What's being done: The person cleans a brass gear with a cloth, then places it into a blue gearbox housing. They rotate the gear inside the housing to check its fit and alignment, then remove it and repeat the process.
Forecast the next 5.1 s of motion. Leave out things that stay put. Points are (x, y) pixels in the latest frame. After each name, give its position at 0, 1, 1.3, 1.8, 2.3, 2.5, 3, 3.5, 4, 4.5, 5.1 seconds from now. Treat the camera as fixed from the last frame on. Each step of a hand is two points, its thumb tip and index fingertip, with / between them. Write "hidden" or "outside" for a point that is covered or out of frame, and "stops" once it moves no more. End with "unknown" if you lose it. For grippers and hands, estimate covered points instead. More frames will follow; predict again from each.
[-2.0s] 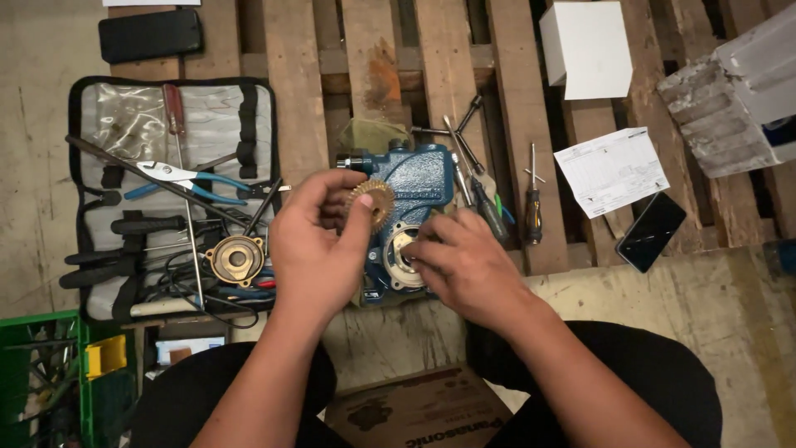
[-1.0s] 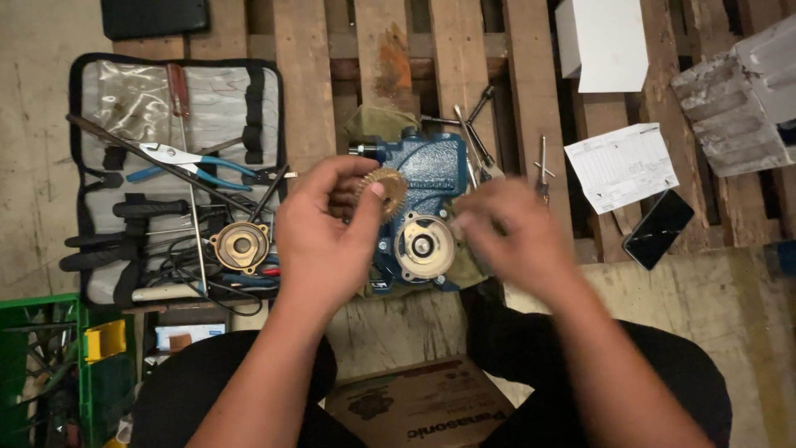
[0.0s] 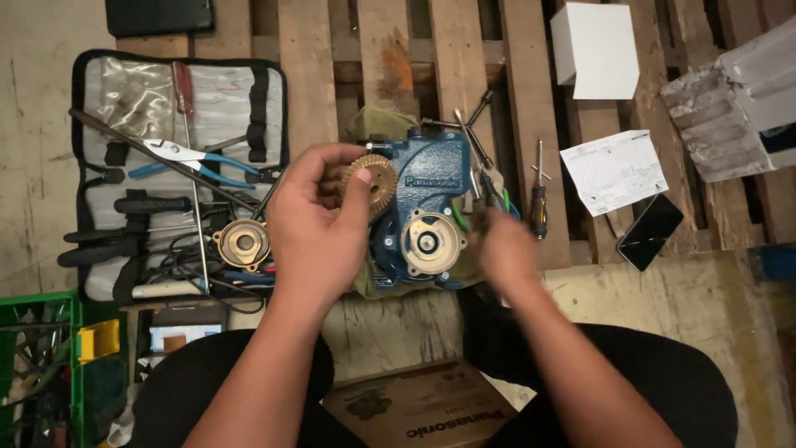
brass gear: (369, 185) (370, 177) (371, 180) (375, 182) (378, 183) (389, 168) (429, 118) (418, 127) stops
blue and brown sandpaper piece: (479, 224) (429, 231) (430, 232) (436, 233) (428, 246) (426, 230) hidden hidden hidden hidden hidden
left hand: (359, 176)/(361, 154) (362, 170)/(364, 150) (363, 171)/(367, 151) (368, 174)/(372, 157) (370, 174)/(376, 159) (378, 160)/(382, 144) (426, 124)/(434, 109) (408, 131)/(413, 113) stops
right hand: (474, 241)/(481, 231) (417, 244)/(416, 237) (414, 251)/(415, 235) (404, 265)/(410, 241) (373, 296)/(406, 252) (381, 279)/(413, 217) (393, 284)/(411, 234) (389, 291)/(411, 238) (390, 292)/(410, 234) (388, 295)/(409, 234) (390, 297)/(408, 241)

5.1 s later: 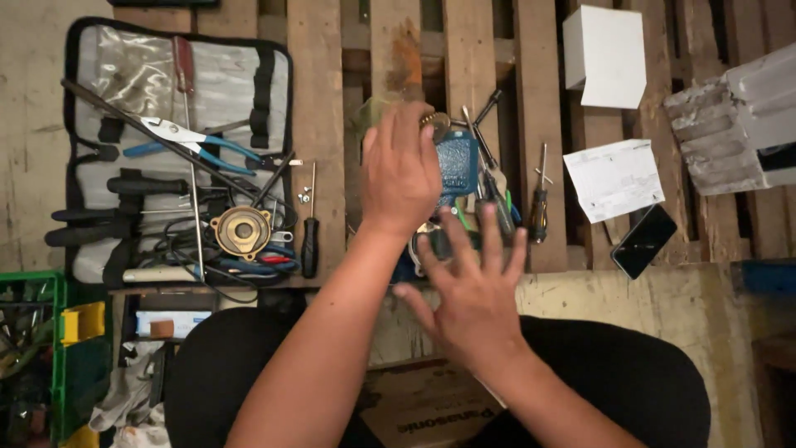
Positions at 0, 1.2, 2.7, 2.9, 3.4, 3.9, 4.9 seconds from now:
brass gear: (433, 127) (396, 120) (392, 110) (390, 111) (392, 112) (391, 110) (186, 230)
blue and brown sandpaper piece: hidden (478, 229) (448, 199) (417, 226) (421, 213) (414, 200) hidden
left hand: (424, 129)/(429, 113) (382, 107)/(383, 96) (375, 102)/(376, 92) (373, 100)/(374, 93) (375, 104)/(376, 94) (371, 99)/(373, 92) (160, 212)/(176, 202)
right hand: (396, 293)/(416, 238) (484, 235)/(467, 210) (410, 258)/(428, 198) (386, 297)/(401, 226) (387, 293)/(406, 212) (386, 278)/(411, 203) (393, 304)/(383, 305)

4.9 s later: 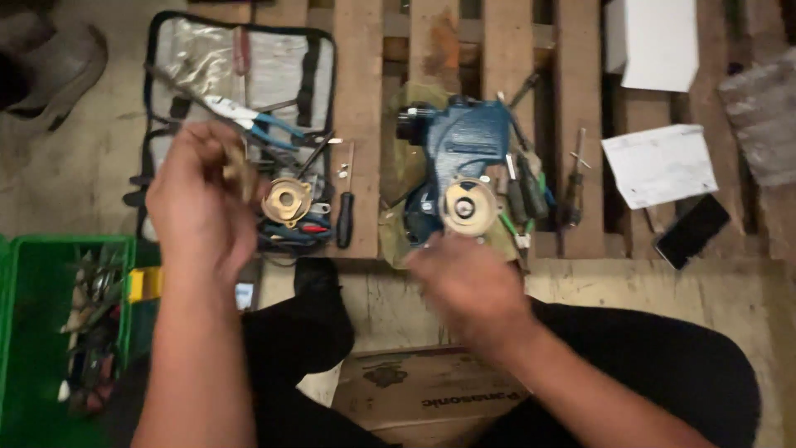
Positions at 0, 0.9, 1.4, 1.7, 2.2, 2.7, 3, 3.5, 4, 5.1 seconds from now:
brass gear: (236, 172) (413, 259) (389, 222) (373, 198) (343, 154) (421, 212) (469, 248) (429, 197) (447, 206) (448, 135)
blue and brown sandpaper piece: hidden (466, 269) (400, 166) (393, 148) (387, 124) (405, 137) (529, 217) (553, 205) (546, 191) (484, 190)
left hand: (216, 154)/(229, 146) (432, 280)/(432, 284) (381, 176)/(375, 189) (378, 162)/(372, 171) (375, 145)/(367, 156) (403, 156)/(402, 161) (498, 247)/(492, 254) (455, 178)/(444, 196) (454, 213)/(457, 176) (481, 131)/(462, 101)
right hand: (417, 259)/(408, 258) (507, 283)/(499, 274) (515, 278)/(497, 260) (512, 293)/(503, 302) (471, 299)/(489, 306) (540, 195)/(563, 231) (515, 236)/(508, 238) (553, 183)/(544, 194) (514, 205)/(538, 196) (466, 256)/(487, 196)

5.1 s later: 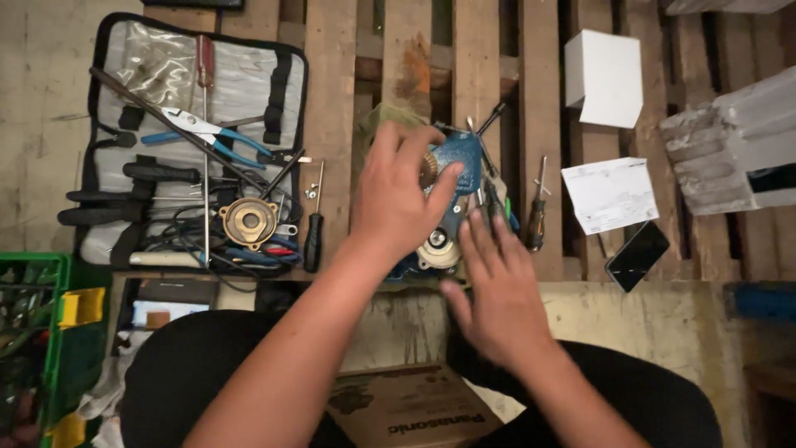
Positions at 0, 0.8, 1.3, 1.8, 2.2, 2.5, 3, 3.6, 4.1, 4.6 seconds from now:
blue and brown sandpaper piece: (458, 221) (455, 227) (454, 218) (456, 214) (453, 220) (451, 225) (452, 217) (450, 215) (530, 222) (484, 224)
left hand: (458, 169)/(440, 139) (451, 163)/(439, 139) (448, 163)/(441, 144) (447, 168)/(437, 143) (443, 162)/(439, 144) (442, 163)/(440, 144) stops
right hand: (439, 286)/(460, 227) (438, 284)/(464, 227) (433, 273)/(460, 215) (435, 272)/(456, 213) (440, 275)/(459, 217) (442, 275)/(461, 218) (434, 265)/(455, 210) (438, 260)/(454, 209) (513, 224)/(517, 215) (469, 252)/(477, 236)

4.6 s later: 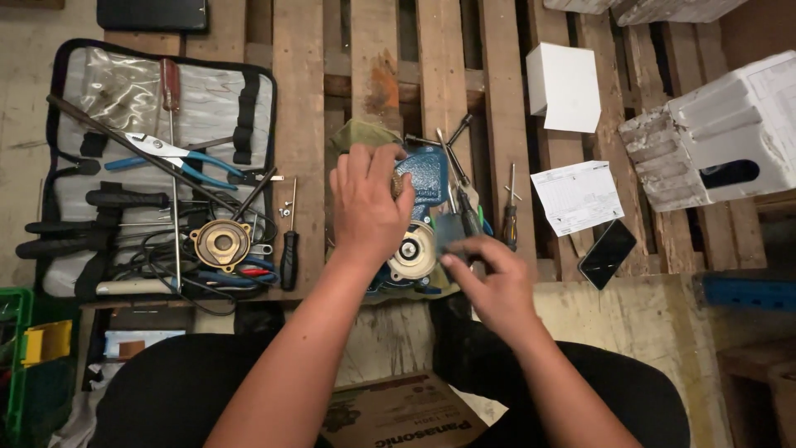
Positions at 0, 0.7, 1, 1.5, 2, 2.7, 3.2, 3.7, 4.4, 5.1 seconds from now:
blue and brown sandpaper piece: (453, 234) (436, 226) (442, 227) (436, 228) (435, 222) (435, 222) (439, 246) (435, 222) (434, 229) (447, 240)
right hand: (440, 262)/(447, 246) (413, 286)/(437, 227) (413, 299)/(438, 235) (408, 302)/(433, 235) (404, 294)/(435, 227) (409, 283)/(430, 220) (420, 322)/(438, 253) (404, 287)/(435, 222) (408, 299)/(436, 231) (416, 317)/(443, 246)

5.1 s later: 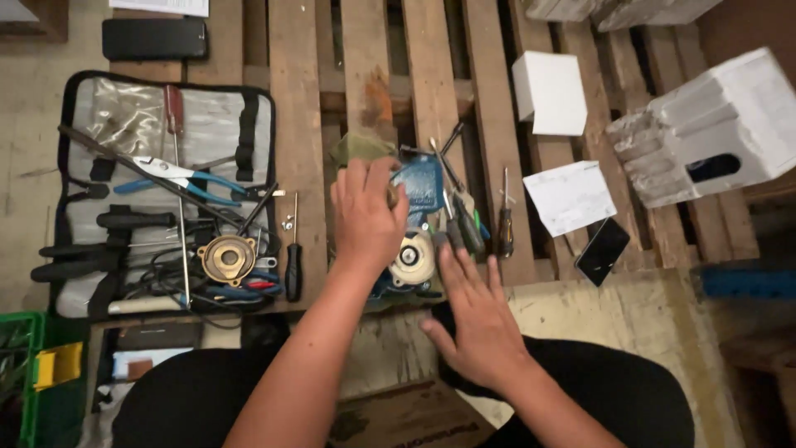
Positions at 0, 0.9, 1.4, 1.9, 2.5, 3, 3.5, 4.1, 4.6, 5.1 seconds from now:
brass gear: (392, 195) (393, 195) (391, 194) (390, 196) (299, 256) (345, 306) (368, 284) (372, 274) (375, 267) hidden
blue and brown sandpaper piece: (444, 245) (429, 235) (447, 274) (454, 270) (446, 235) (455, 253) (401, 224) (404, 222) (407, 243) (408, 235)
left hand: (399, 191)/(395, 170) (403, 189)/(398, 169) (399, 189)/(398, 167) (399, 189)/(398, 167) (335, 255)/(321, 232) (360, 315)/(359, 300) (383, 295)/(370, 261) (385, 270)/(387, 243) (391, 271)/(385, 242) (395, 278)/(386, 244)
right hand: (419, 322)/(441, 252) (405, 301)/(427, 235) (410, 325)/(432, 269) (447, 281)/(442, 262) (428, 291)/(418, 246) (463, 272)/(453, 259) (389, 265)/(390, 227) (366, 280)/(391, 225) (355, 316)/(386, 249) (359, 297)/(394, 238)

